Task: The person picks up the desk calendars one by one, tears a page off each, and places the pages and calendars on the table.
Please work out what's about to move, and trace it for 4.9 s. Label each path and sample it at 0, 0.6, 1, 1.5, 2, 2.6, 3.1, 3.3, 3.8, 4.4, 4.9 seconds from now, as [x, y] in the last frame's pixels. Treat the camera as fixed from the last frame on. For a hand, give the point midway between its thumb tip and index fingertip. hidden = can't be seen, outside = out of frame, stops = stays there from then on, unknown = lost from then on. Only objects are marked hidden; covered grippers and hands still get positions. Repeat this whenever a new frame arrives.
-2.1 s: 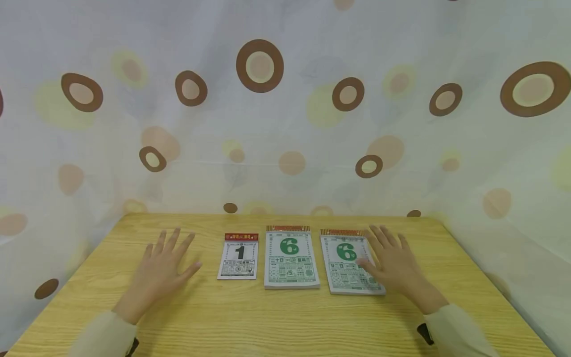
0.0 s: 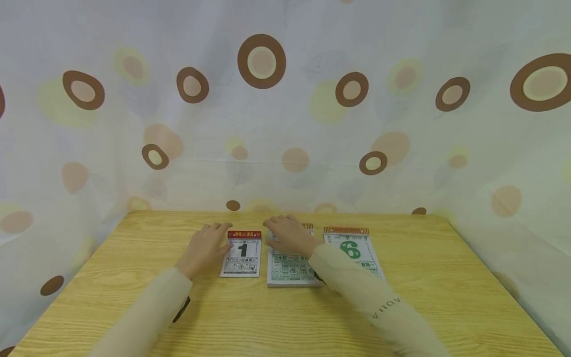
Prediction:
small black-and-white tear-off calendar with red header: [242, 254] [242, 254] [242, 254] [243, 254] [242, 253] [242, 250] [242, 245] [242, 241] [247, 234] [266, 230] [281, 230]
left hand: [241, 232] [241, 231] [244, 233] [245, 234] [244, 230] [241, 226] [242, 219] [242, 217] [247, 210] [264, 206] [278, 206]
right hand: [271, 231] [265, 231] [264, 232] [264, 235] [263, 232] [264, 227] [265, 222] [265, 219] [270, 210] [287, 204] [302, 205]

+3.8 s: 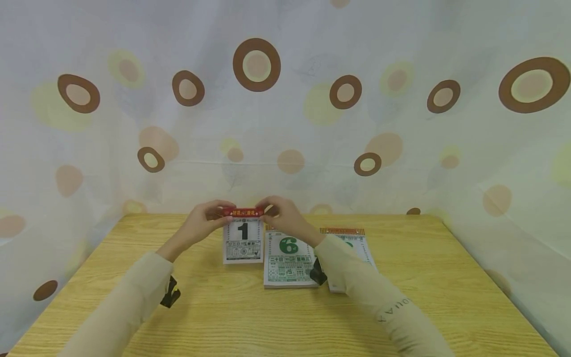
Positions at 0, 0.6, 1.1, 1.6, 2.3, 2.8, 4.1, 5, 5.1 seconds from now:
small black-and-white tear-off calendar with red header: [243, 236] [262, 231] [276, 231] [285, 228] [288, 222] stops
left hand: [243, 212] [260, 208] [273, 208] [281, 205] [283, 199] stops
right hand: [266, 212] [283, 206] [298, 206] [311, 203] [301, 227] [292, 241] stops

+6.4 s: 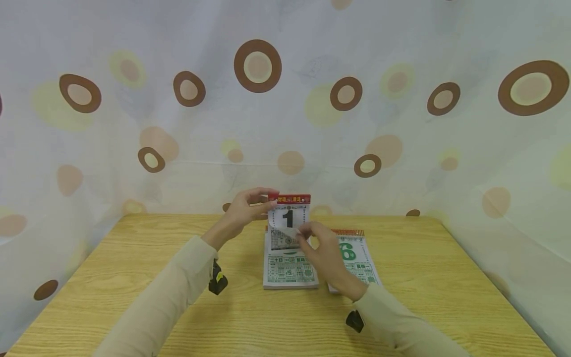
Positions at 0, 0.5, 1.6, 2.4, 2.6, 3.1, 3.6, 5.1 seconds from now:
thin calendar page with black number 1: [290, 221] [291, 222] [295, 220] [297, 222] [297, 223] [303, 225] [305, 225] [308, 225]
right hand: [303, 233] [309, 229] [316, 225] [321, 224] [321, 223] [326, 221] [328, 221] [334, 219]

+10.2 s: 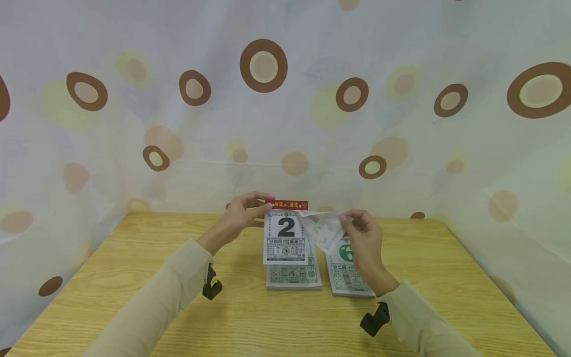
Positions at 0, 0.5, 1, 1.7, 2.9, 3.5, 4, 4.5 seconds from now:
small black-and-white tear-off calendar with red header: [285, 232] [270, 224] [260, 226] [244, 220] [236, 227] [239, 232] stops
thin calendar page with black number 1: [323, 228] [340, 220] [335, 222] [310, 237] [258, 246] [251, 251] [245, 262] [239, 269]
left hand: [280, 202] [263, 197] [256, 198] [242, 192] [236, 201] [238, 210] [238, 213] [237, 217]
right hand: [346, 214] [368, 213] [362, 214] [333, 221] [274, 231] [268, 239] [260, 252] [254, 267]

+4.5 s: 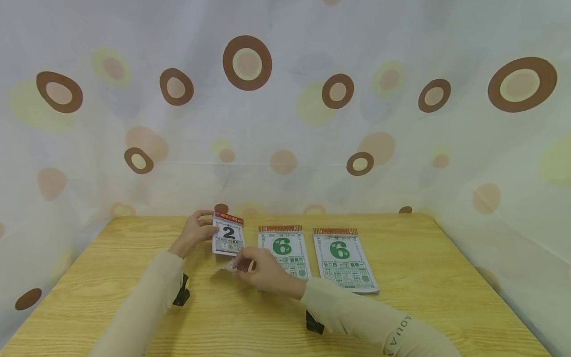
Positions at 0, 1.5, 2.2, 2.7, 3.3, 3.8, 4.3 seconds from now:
thin calendar page with black number 1: [228, 272] [226, 286] [228, 288] [229, 287] [228, 284] stops
right hand: [244, 268] [237, 296] [236, 296] [232, 292] [229, 287] [232, 279] [249, 261]

